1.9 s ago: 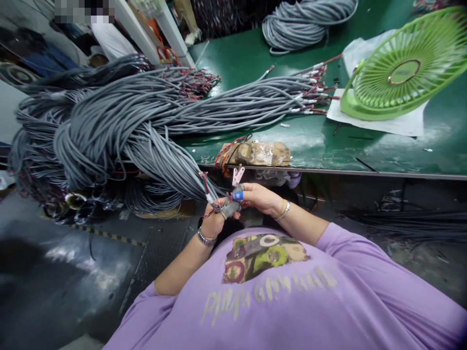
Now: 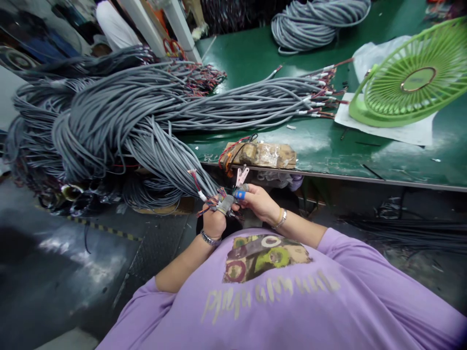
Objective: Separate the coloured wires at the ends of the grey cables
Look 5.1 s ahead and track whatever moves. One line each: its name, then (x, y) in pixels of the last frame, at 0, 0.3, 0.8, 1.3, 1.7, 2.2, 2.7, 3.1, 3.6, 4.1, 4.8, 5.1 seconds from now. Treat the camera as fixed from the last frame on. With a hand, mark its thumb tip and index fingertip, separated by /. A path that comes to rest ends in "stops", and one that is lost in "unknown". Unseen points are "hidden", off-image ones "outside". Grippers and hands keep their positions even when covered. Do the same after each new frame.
right hand: (236, 195)/(241, 197) (235, 194)/(240, 196) (233, 193)/(237, 194) (245, 192)/(242, 192) (239, 197)/(244, 200) (245, 164)/(237, 178) (248, 162)/(236, 177) (245, 167)/(236, 178) (243, 163)/(238, 173) (245, 162)/(238, 172) (245, 166)/(236, 176) (245, 167)/(238, 175)

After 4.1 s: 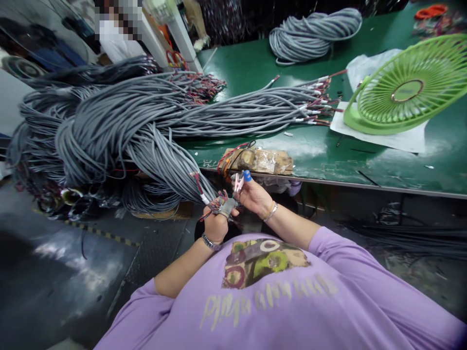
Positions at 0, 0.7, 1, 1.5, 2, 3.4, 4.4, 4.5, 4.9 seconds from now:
bunch of grey cables with coloured wire ends: (217, 204) (213, 209) (214, 206) (215, 206) (211, 213) (166, 231) (214, 218) (212, 217) (202, 217)
left hand: (231, 201)/(232, 209) (226, 203)/(226, 211) (227, 200)/(228, 205) (227, 200)/(229, 204) (226, 206)/(229, 212) (174, 221)/(182, 214) (233, 219)/(228, 223) (230, 217)/(227, 222) (219, 210)/(219, 215)
right hand: (243, 168)/(236, 177) (243, 172)/(234, 182) (243, 173)/(236, 181) (244, 173)/(236, 181) (255, 178)/(245, 188) (268, 196)/(271, 196) (220, 212)/(229, 210) (221, 211)/(230, 210) (225, 214)/(232, 213)

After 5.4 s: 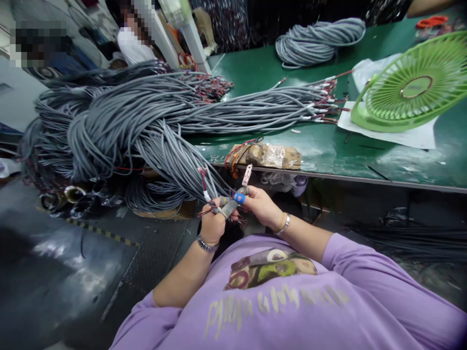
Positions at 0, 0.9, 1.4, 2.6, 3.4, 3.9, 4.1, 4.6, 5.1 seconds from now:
right hand: (234, 197)/(239, 199) (232, 196)/(235, 197) (242, 188)/(247, 191) (236, 197)/(238, 197) (237, 197)/(242, 197) (237, 195)/(242, 196) (241, 197)/(245, 197) (246, 189)/(245, 192) (239, 201)/(244, 203)

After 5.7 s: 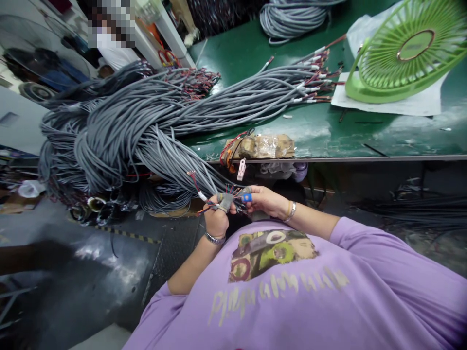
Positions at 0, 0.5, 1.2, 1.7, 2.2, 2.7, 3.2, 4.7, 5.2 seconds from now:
bunch of grey cables with coloured wire ends: (217, 202) (217, 201) (217, 202) (216, 202) (216, 201) (217, 201) (217, 198) (222, 197) (225, 198)
left hand: (231, 195)/(231, 201) (230, 194)/(232, 199) (230, 196)/(231, 202) (230, 197)/(231, 202) (230, 195)/(231, 201) (231, 195)/(232, 201) (234, 194)/(233, 199) (240, 192)/(239, 200) (242, 195)/(241, 204)
right hand: (241, 199)/(244, 198) (240, 204)/(247, 204) (236, 193)/(241, 193) (235, 193)/(242, 194) (239, 194)/(245, 195) (237, 193)/(243, 193) (245, 167)/(242, 179) (247, 156)/(236, 170) (239, 190)/(243, 189)

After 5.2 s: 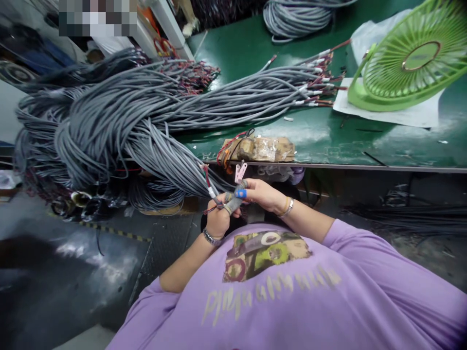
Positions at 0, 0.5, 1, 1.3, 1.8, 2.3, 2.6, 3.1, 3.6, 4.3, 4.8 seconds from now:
left hand: (239, 199)/(237, 208) (242, 202)/(240, 209) (233, 194)/(232, 201) (237, 192)/(235, 198) (240, 191)/(237, 198) (237, 195)/(237, 203) (237, 191)/(238, 197) (238, 192)/(237, 201) (236, 190)/(237, 195) (237, 191)/(237, 197) (234, 194)/(235, 199)
right hand: (237, 195)/(241, 193) (238, 195)/(241, 194) (245, 158)/(236, 173) (245, 157)/(235, 171) (243, 159)/(236, 171) (244, 162)/(236, 171) (245, 158)/(237, 174) (248, 156)/(233, 171) (245, 166)/(242, 175) (243, 158)/(236, 170) (245, 161)/(235, 170)

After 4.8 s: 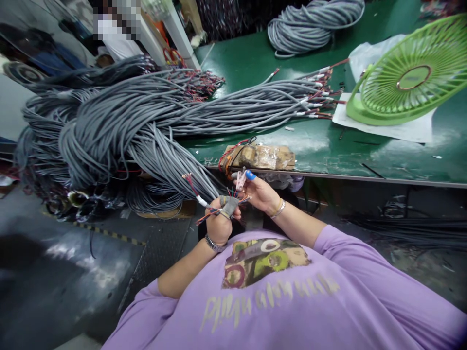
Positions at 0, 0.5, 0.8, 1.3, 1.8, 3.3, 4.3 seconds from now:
bunch of grey cables with coloured wire ends: (219, 206) (222, 202) (222, 204) (220, 204) (221, 203) (221, 211) (228, 212)
left hand: (234, 200)/(235, 205) (237, 195)/(237, 200) (237, 197)/(237, 203) (237, 198)/(238, 205) (238, 196)/(237, 205) (235, 205)/(235, 212) (244, 213)/(245, 218)
right hand: (246, 168)/(236, 176) (246, 166)/(237, 178) (245, 167)/(237, 177) (244, 168)/(236, 178) (244, 167)/(235, 180) (241, 196)/(240, 197) (236, 200)/(242, 199)

